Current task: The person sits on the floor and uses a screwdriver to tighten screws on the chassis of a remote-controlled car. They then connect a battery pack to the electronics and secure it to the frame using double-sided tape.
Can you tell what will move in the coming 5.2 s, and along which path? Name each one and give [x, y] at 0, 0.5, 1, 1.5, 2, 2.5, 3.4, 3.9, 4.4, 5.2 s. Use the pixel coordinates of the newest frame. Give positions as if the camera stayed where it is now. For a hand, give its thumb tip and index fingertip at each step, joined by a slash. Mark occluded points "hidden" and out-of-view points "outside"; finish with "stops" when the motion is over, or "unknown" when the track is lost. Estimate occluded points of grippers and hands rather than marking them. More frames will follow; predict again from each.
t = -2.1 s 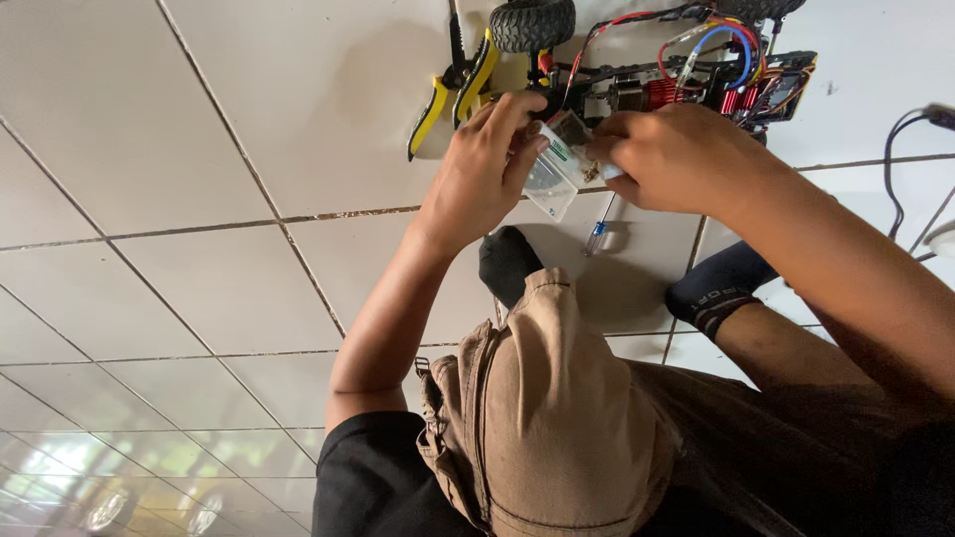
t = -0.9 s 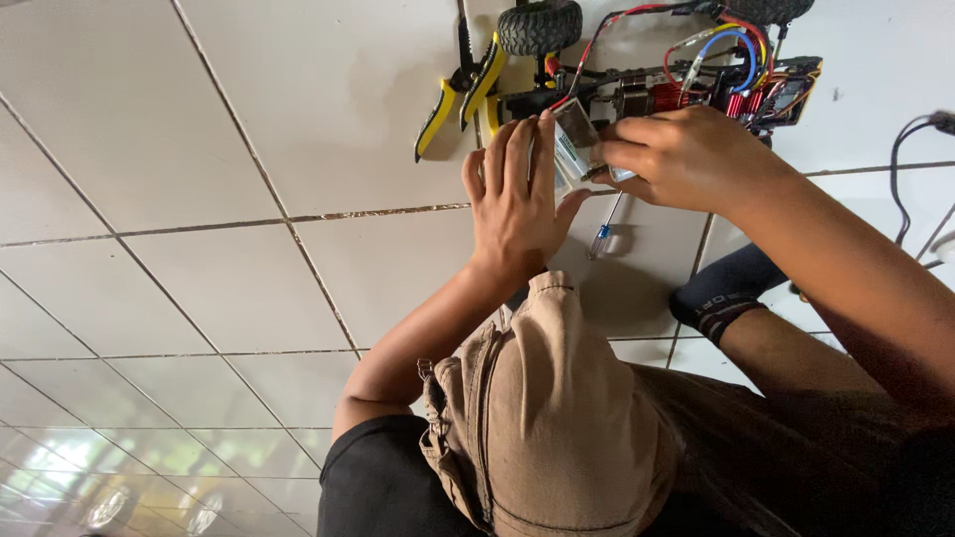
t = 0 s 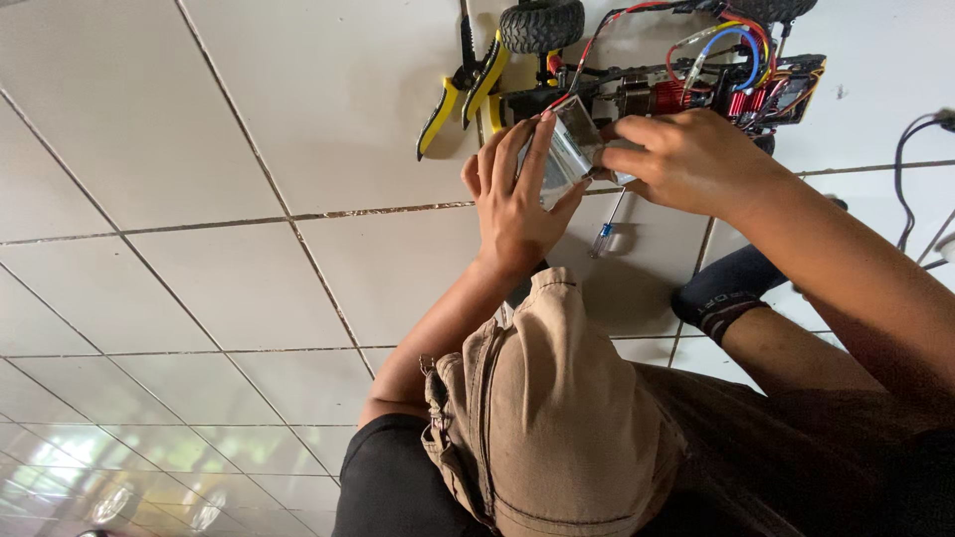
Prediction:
white cylindrical battery: [622, 176] [622, 177] [625, 175] [630, 168] [656, 149] [656, 153] [568, 160] [579, 145] [574, 130] [578, 138]
left hand: [581, 185]/[547, 112] [577, 187]/[553, 110] [577, 185]/[554, 109] [587, 182]/[549, 109] [598, 194]/[544, 102] [604, 214]/[535, 118] [552, 159]/[566, 127] [571, 170]/[598, 139] [601, 178]/[596, 136] [593, 173]/[579, 113]
right hand: [643, 158]/[613, 155] [643, 167]/[610, 152] [645, 169]/[612, 151] [643, 171]/[613, 149] [620, 179]/[617, 125] [622, 162]/[625, 131] [622, 174]/[631, 143] [603, 171]/[600, 133] [606, 169]/[608, 149] [608, 166]/[609, 154]

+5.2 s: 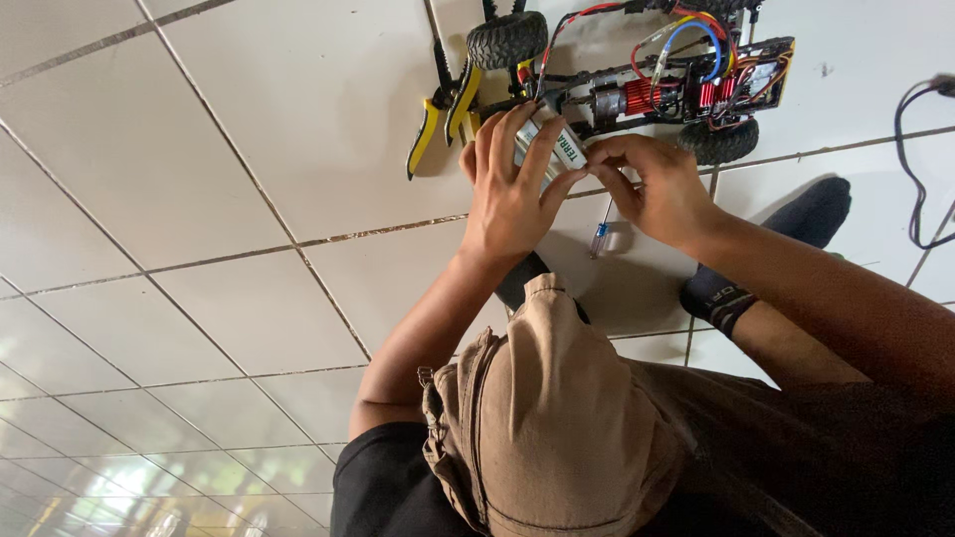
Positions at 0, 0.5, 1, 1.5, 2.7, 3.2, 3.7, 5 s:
white cylindrical battery: [537, 151] [547, 158] [550, 160] [554, 160] [551, 144] stops
blue-handled screwdriver: [601, 228] [601, 228] [601, 228] [601, 228] [458, 294] [509, 241] stops
left hand: [582, 175]/[560, 118] [575, 175]/[565, 121] [577, 172]/[568, 120] [577, 176]/[559, 122] [457, 304]/[457, 299] [503, 259]/[500, 236] [516, 255]/[510, 236] [517, 253]/[510, 257]
right hand: [598, 167]/[598, 155] [601, 173]/[603, 154] [595, 181]/[595, 151] [594, 183]/[592, 147] [604, 170]/[587, 114] [574, 149]/[567, 112] stops

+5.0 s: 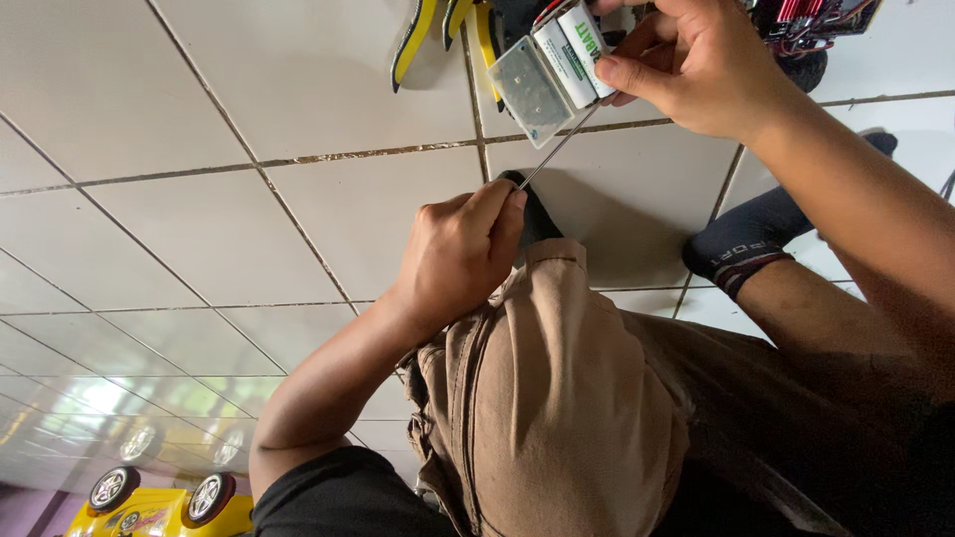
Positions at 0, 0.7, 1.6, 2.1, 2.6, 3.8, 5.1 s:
clear plastic battery case: [552, 75] [552, 71] [555, 69] [557, 70] [557, 71] [557, 63] [576, 44]
blue-handled screwdriver: [521, 185] [529, 180] [532, 186] [537, 181] [543, 178] [468, 101] [436, 166]
left hand: [522, 197]/[512, 201] [527, 189]/[514, 211] [545, 202]/[514, 223] [546, 191]/[520, 210] [554, 191]/[528, 207] [519, 120]/[499, 107] [439, 173]/[428, 168]
right hand: [603, 67]/[602, 22] [604, 63]/[606, 19] [610, 62]/[607, 12] [617, 60]/[610, 11] [611, 60]/[605, 18] [611, 69]/[606, 6] [607, 73]/[622, 51]

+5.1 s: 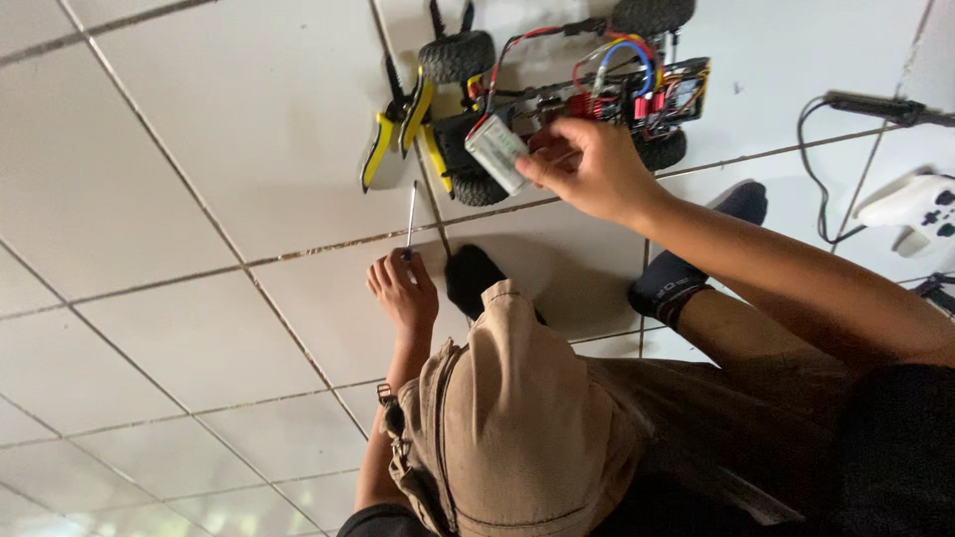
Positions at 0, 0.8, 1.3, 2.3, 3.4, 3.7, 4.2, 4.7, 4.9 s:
clear plastic battery case: [500, 152] [546, 142] stops
white cylindrical battery: [507, 145] [551, 137] stops
white cylindrical battery: [494, 157] [540, 149] stops
blue-handled screwdriver: [409, 248] [428, 251] stops
left hand: [413, 255]/[404, 252] [407, 218]/[392, 213] [495, 150]/[452, 113] [508, 147]/[476, 106] [509, 149]/[479, 105] [510, 149]/[481, 107] [514, 150]/[484, 106] [548, 180]/[480, 100] [567, 186]/[504, 107]
right hand: [526, 169]/[536, 152] [721, 159]/[691, 150] [694, 130]/[693, 133] stops

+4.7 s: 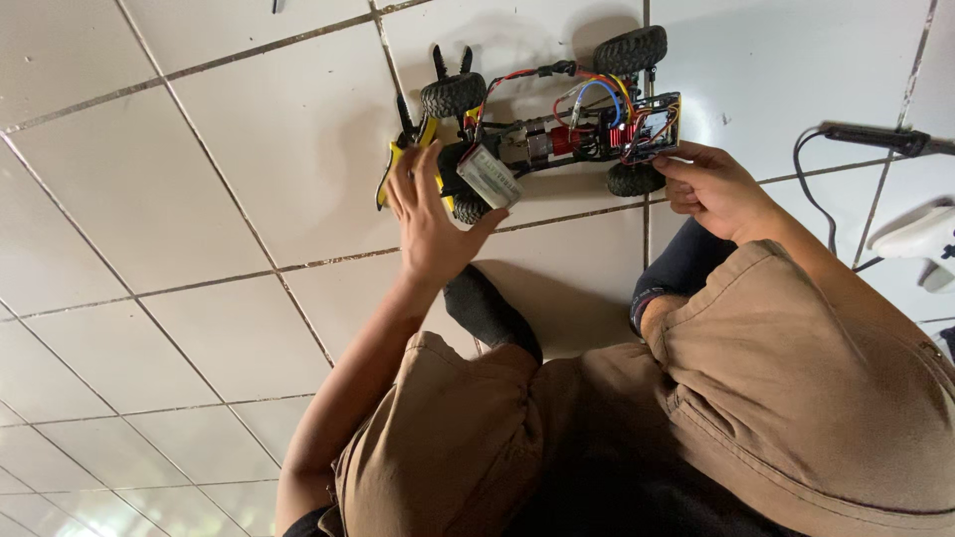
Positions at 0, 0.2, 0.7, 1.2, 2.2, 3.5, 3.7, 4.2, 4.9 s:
clear plastic battery case: [489, 178] [489, 178] [491, 180] [491, 181] [489, 191] [458, 196] [464, 198] [464, 204] [459, 204]
white cylindrical battery: [483, 183] [483, 183] [485, 189] [486, 190] hidden [467, 191] [472, 189] [477, 196] [466, 193]
left hand: [503, 211]/[431, 142] [520, 217]/[453, 148] [521, 215]/[470, 146] [515, 206]/[471, 141] [469, 183]/[489, 166] [450, 231]/[440, 211] [454, 233]/[447, 216] stops
right hand: [661, 164]/[653, 160] [660, 163]/[652, 162] [659, 165]/[647, 159] [662, 168]/[651, 163] [507, 232]/[501, 168] [505, 214]/[501, 186] [499, 213]/[500, 183] [498, 218]/[488, 184] [482, 208]/[478, 196]

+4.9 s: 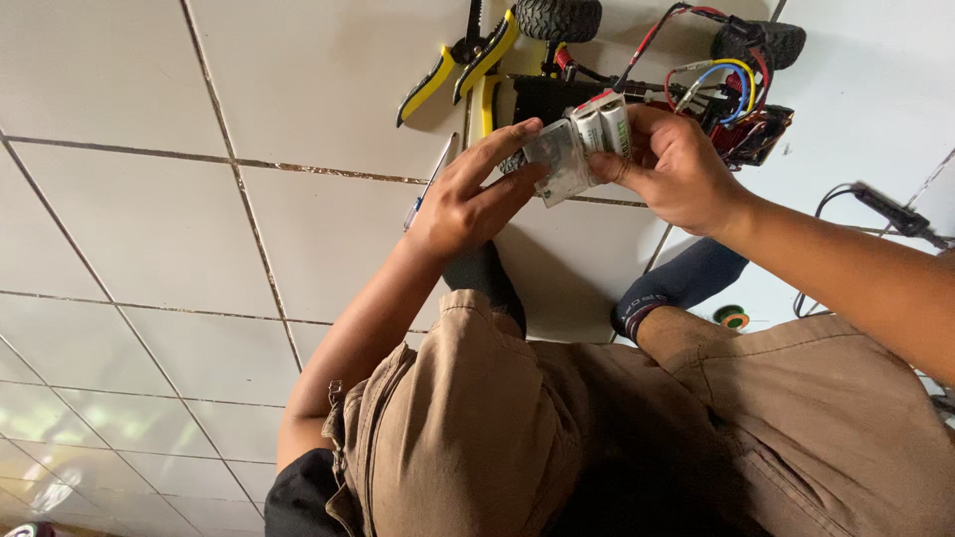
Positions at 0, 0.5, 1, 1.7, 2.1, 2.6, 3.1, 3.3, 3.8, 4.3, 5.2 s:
blue-handled screwdriver: [419, 201] [419, 201] [419, 201] [416, 202] [428, 192] [504, 197] [509, 194] [514, 194] [491, 190] [475, 180] [536, 86]
left hand: [533, 181]/[541, 162] [534, 183]/[540, 165] [540, 187]/[546, 168] [435, 204]/[404, 195] [427, 204]/[425, 199] [498, 216]/[498, 199] [503, 209]/[504, 200] [503, 206]/[503, 200] [482, 202]/[481, 197] [490, 183]/[474, 182] [568, 123]/[533, 109]
right hand: [591, 162]/[583, 147] [596, 164]/[584, 136] [598, 161]/[585, 143] [587, 173]/[592, 134] [586, 171]/[593, 133] [584, 173]/[591, 131] [587, 169]/[597, 128] [589, 169]/[597, 130] [592, 171]/[595, 134] stops

